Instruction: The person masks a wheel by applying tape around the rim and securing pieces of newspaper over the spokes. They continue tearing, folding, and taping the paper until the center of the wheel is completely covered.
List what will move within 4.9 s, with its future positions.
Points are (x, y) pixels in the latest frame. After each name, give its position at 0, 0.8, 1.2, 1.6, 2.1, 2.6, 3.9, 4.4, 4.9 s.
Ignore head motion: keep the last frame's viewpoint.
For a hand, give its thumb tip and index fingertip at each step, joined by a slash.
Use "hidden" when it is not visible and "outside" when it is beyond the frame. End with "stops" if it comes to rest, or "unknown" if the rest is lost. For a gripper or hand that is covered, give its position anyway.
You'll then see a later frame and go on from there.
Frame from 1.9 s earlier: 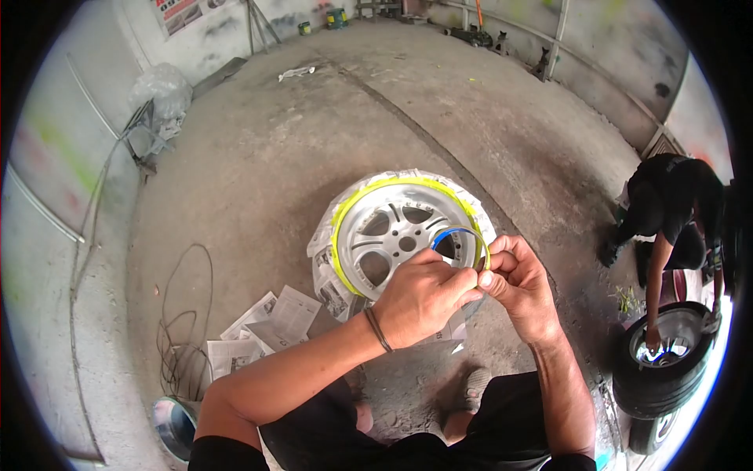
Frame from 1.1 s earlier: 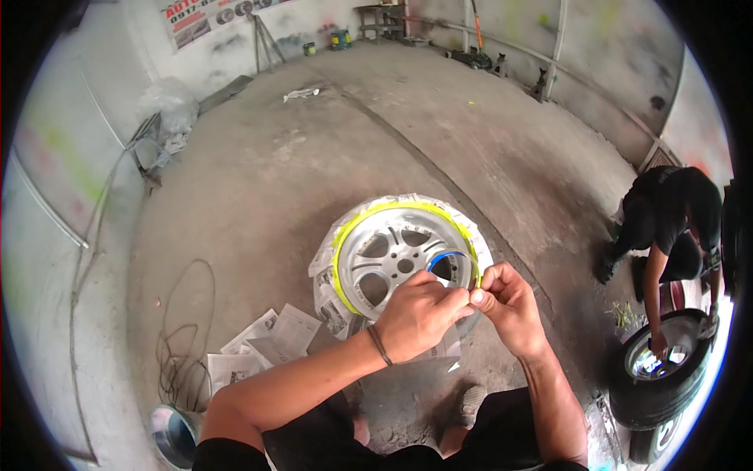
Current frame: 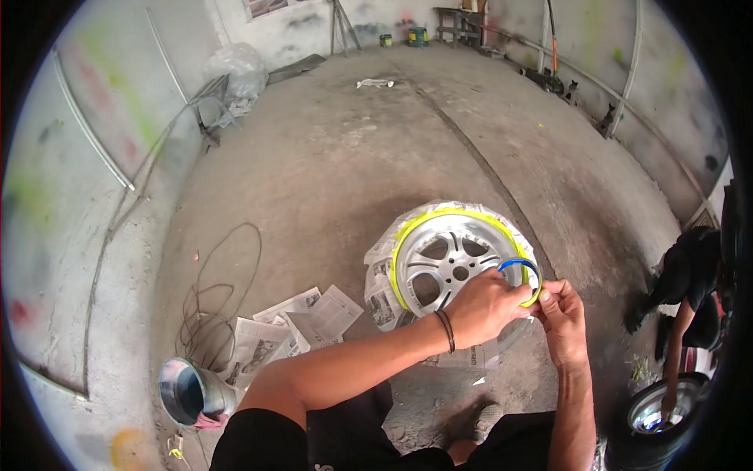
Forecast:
yellow masking tape roll: (518, 281) (515, 268) (528, 287) (534, 298) (531, 288) (525, 282) (557, 321) (535, 342) (408, 215)
left hand: (528, 313)/(521, 300) (512, 301)/(512, 283) (519, 318)/(524, 307) (516, 317)/(522, 308) (521, 311)/(526, 302) (517, 303)/(519, 294) (549, 338)/(551, 332) (528, 352)/(528, 349) (415, 220)/(405, 197)
right hand: (544, 291)/(541, 290) (542, 299)/(542, 287) (547, 310)/(547, 302) (548, 324)/(553, 323) (537, 300)/(545, 290) (533, 292)/(537, 289) (573, 334)/(577, 323) (557, 343)/(554, 338) (615, 306)/(603, 295)

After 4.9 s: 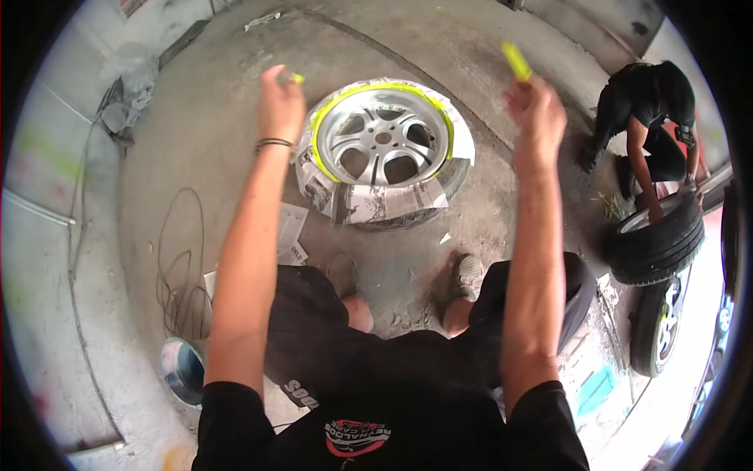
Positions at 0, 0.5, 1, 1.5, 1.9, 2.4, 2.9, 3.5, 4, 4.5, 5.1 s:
yellow masking tape roll: (294, 79) (410, 158) (416, 161) (409, 178) (411, 178) (411, 177) (411, 177) (353, 159) (332, 90) (398, 134) (419, 145)
strip of yellow tape: (516, 61) (473, 197) (463, 207) (458, 212) (445, 208) (435, 209) (441, 203) stops
left hand: (301, 79)/(288, 67) (428, 181)/(434, 172) (432, 195)/(435, 172) (426, 217)/(434, 181) (426, 216)/(446, 184) (427, 217)/(446, 185) (422, 202)/(438, 181) (370, 184)/(372, 143) (346, 125)/(336, 82) (400, 171)/(402, 138) (422, 173)/(409, 150)
right hand: (526, 84)/(512, 84) (451, 194)/(465, 206) (434, 214)/(453, 217) (459, 225)/(457, 225) (451, 217)/(446, 219) (431, 218)/(426, 228) (431, 218)/(441, 205) (421, 215)/(441, 200) (363, 78)/(360, 51) (413, 157)/(415, 128) (425, 157)/(435, 137)

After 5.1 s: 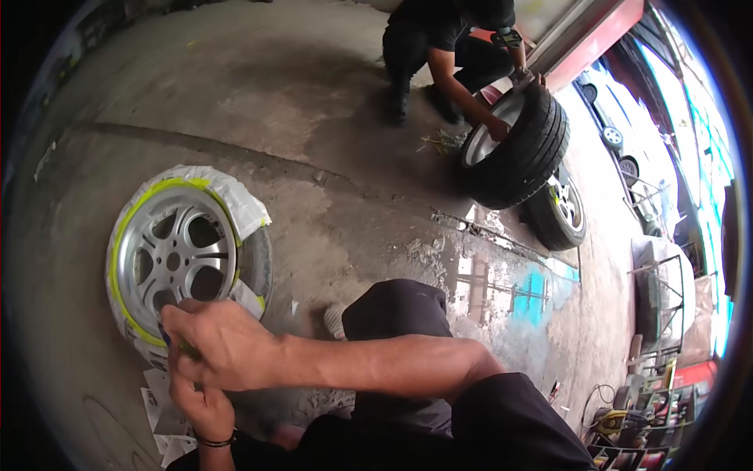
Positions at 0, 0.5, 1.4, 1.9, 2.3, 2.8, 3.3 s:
yellow masking tape roll: (179, 339) (188, 334) (210, 352) (173, 379) (140, 371) (120, 323) (243, 383)
strip of yellow tape: hidden hidden hidden hidden hidden (152, 366) (250, 372)
left hand: (206, 363)/(180, 334) (212, 367)/(183, 333) (227, 369)/(221, 345) (194, 390)/(183, 371) (157, 394)/(154, 374) (111, 340)/(113, 325) (201, 376)/(215, 375)
right hand: (192, 360)/(183, 329) (202, 360)/(194, 323) (218, 346)/(214, 320) (188, 366)/(176, 346) (140, 344)/(134, 337) (171, 352)/(170, 342) (244, 355)/(244, 346)

